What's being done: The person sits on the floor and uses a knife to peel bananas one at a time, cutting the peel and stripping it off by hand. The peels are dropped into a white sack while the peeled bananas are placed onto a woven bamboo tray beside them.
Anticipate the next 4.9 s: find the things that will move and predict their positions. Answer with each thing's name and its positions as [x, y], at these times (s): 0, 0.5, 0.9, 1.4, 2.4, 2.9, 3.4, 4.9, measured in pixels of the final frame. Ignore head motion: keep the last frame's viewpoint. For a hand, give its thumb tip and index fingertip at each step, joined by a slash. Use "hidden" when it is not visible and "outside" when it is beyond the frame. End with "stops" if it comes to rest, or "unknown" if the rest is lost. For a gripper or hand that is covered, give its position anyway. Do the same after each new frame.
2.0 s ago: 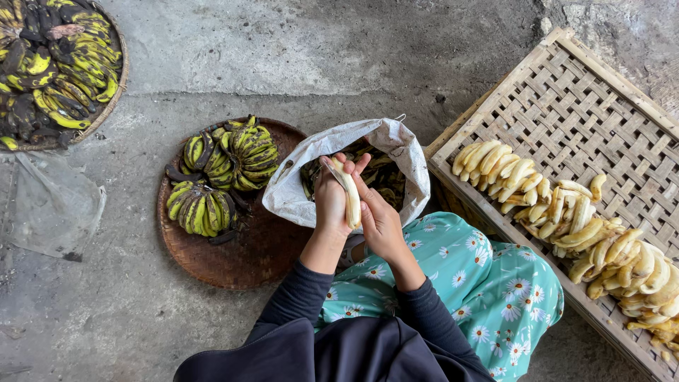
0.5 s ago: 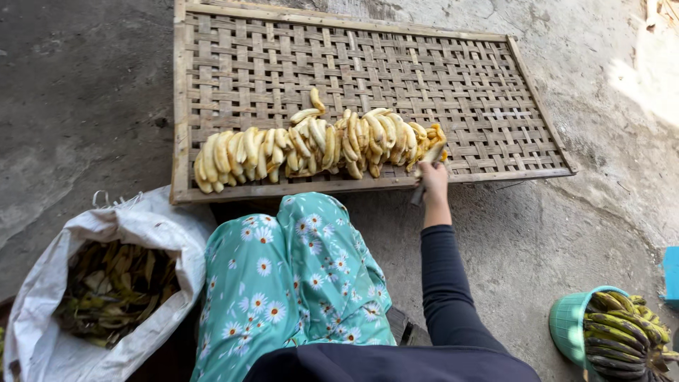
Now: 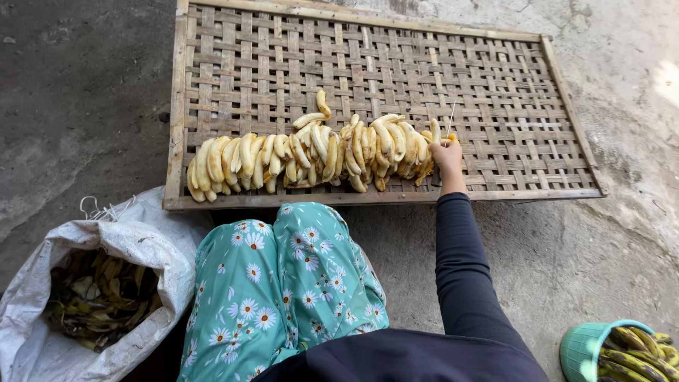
kitchen knife: [450, 125] [438, 114] [235, 185] [155, 248] [164, 245] [67, 312] [7, 373] [51, 312]
peeled banana: [435, 134] [411, 141] hidden hidden hidden hidden hidden hidden
ripe banana: hidden hidden hidden hidden outside outside [38, 356] [29, 357]
right hand: [427, 140]/[430, 141] [415, 125]/[426, 123] [231, 200]/[224, 184] [152, 264]/[146, 251] [160, 266]/[158, 250] [66, 317]/[49, 295] [45, 379]/[11, 337] [70, 318]/[40, 307]

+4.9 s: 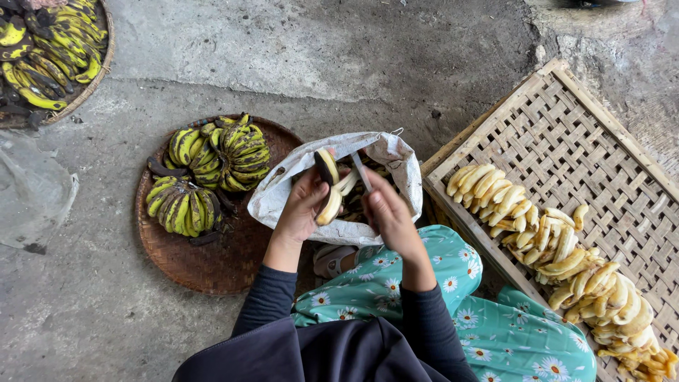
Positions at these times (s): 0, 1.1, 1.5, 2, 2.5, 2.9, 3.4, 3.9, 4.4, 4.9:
kitchen knife: [364, 178] [408, 172] [396, 169] [365, 175] [354, 183] [387, 173] [383, 173] [412, 170] [379, 192] [339, 206]
ripe banana: [330, 187] [318, 181] [311, 180] [330, 178] [329, 175] [337, 179] [345, 201] [369, 182] [334, 180] [327, 173]
left hand: [325, 184]/[330, 153] [311, 182]/[312, 163] [304, 175]/[303, 160] [319, 177]/[333, 159] [325, 176]/[344, 173] [354, 189]/[346, 173] [337, 185]/[349, 177] [336, 178]/[328, 162] [301, 154]/[315, 140] [301, 147]/[318, 138]
right hand: [371, 192]/[359, 169] [389, 171]/[381, 174] [373, 177]/[376, 168] [354, 187]/[354, 185] [346, 198]/[349, 183] [368, 183]/[366, 185] [366, 186]/[367, 169] [384, 171]/[388, 172] [381, 198]/[377, 176] [353, 224]/[350, 194]

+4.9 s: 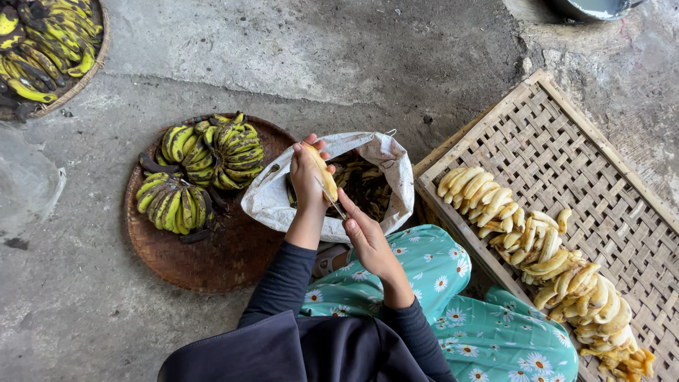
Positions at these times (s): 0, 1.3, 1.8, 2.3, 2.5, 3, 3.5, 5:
kitchen knife: [333, 203] [327, 182] [322, 164] [382, 151] [397, 167] [382, 157] [360, 162] [373, 182]
ripe banana: [321, 171] [338, 196] [329, 186] [349, 181] [359, 156] [521, 136] hidden [474, 152]
left hand: [296, 145]/[314, 137] [315, 161]/[333, 160] [319, 153]/[331, 155] [348, 149]/[353, 146] [360, 126]/[360, 134] [506, 140]/[515, 125] [494, 161]/[499, 148] [182, 212]/[172, 204]
right hand: [347, 220]/[344, 191] [348, 208]/[345, 180] [343, 190]/[338, 163] [387, 180]/[403, 149] [394, 181]/[418, 161] [375, 192]/[380, 177] [364, 205]/[365, 189] [375, 199]/[384, 176]

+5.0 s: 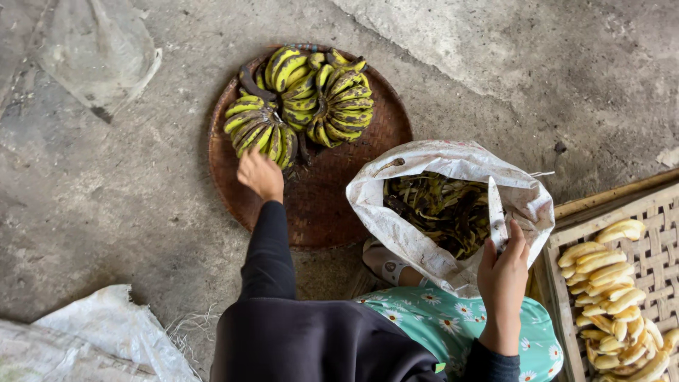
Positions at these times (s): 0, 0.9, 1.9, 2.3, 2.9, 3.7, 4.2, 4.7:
kitchen knife: [496, 221] [495, 222] [495, 220] [491, 219] [488, 227] [465, 224] [469, 222] [513, 201]
curved blackened banana: [253, 86] [253, 86] [251, 93] [236, 98] hidden hidden hidden hidden
small yellow-green banana: hidden hidden hidden hidden [306, 77] [428, 174] [436, 173] [450, 225]
left hand: [267, 151]/[261, 139] [276, 121]/[271, 123] [273, 92]/[270, 92] [260, 104]/[256, 105] [303, 71]/[297, 63] [449, 184]/[445, 175] [452, 195]/[443, 165] [445, 214]/[463, 225]
right hand: [488, 240]/[514, 221] [487, 243]/[509, 224] [488, 241]/[510, 222] [485, 242]/[504, 222] [483, 250]/[503, 230] [466, 246]/[503, 210] [478, 251]/[500, 219] [512, 227]/[522, 212]

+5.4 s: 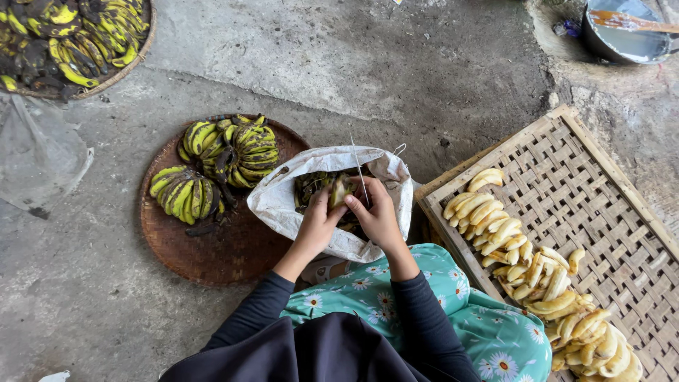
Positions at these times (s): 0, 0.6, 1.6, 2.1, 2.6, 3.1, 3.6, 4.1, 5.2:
kitchen knife: [361, 177] [381, 184] [375, 182] [364, 181] [359, 183] [350, 184] [360, 185] [376, 187] [375, 188]
small yellow-green banana: [338, 192] [334, 195] [350, 193] [347, 182] [337, 179] [333, 181] [342, 186] [345, 190] [351, 198]
left hand: [344, 203]/[338, 189] [321, 192]/[331, 186] [331, 181]/[341, 177] [350, 186]/[348, 180] [334, 179]/[337, 174] [333, 180]/[334, 170] [319, 178]/[340, 171] [351, 191]/[347, 169] [334, 183]/[352, 175]
right hand: [349, 196]/[354, 179] [368, 186]/[362, 189] [364, 191]/[359, 194] [364, 194]/[367, 191] [349, 200]/[362, 186] [347, 205]/[359, 190] [356, 198]/[364, 187] [356, 200]/[354, 188] [356, 199]/[360, 197]

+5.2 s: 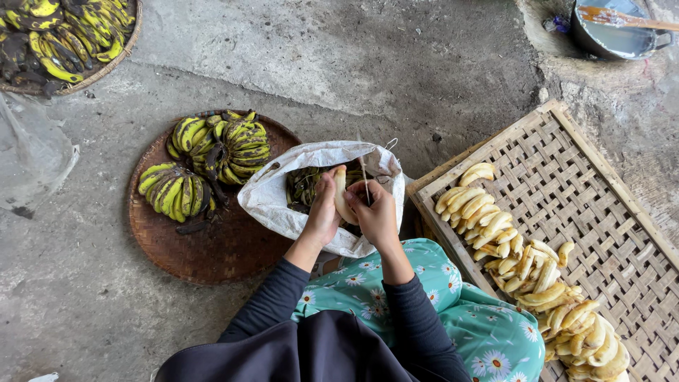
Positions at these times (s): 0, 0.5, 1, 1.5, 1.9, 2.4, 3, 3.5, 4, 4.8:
kitchen knife: [366, 183] [382, 173] [397, 175] [407, 165] [332, 192] [329, 198] [325, 186] [410, 191] [487, 196] [569, 206]
small yellow-green banana: [343, 193] [289, 180] [304, 184] [315, 185] [311, 160] [308, 158] [326, 174] [343, 192] [429, 196] [497, 181]
left hand: [325, 178]/[343, 170] [269, 166]/[271, 154] [281, 167]/[287, 156] [297, 159]/[304, 153] [287, 139]/[300, 130] [282, 135]/[293, 123] [303, 147]/[315, 138] [324, 166]/[338, 156] [445, 190]/[449, 187] [511, 170]/[511, 155]
right hand: [347, 194]/[351, 192] [371, 194]/[381, 177] [391, 196]/[394, 171] [404, 189]/[414, 170] [343, 206]/[336, 178] [341, 214]/[335, 182] [344, 208]/[338, 180] [348, 201]/[345, 172] [483, 215]/[498, 176] [557, 228]/[594, 220]

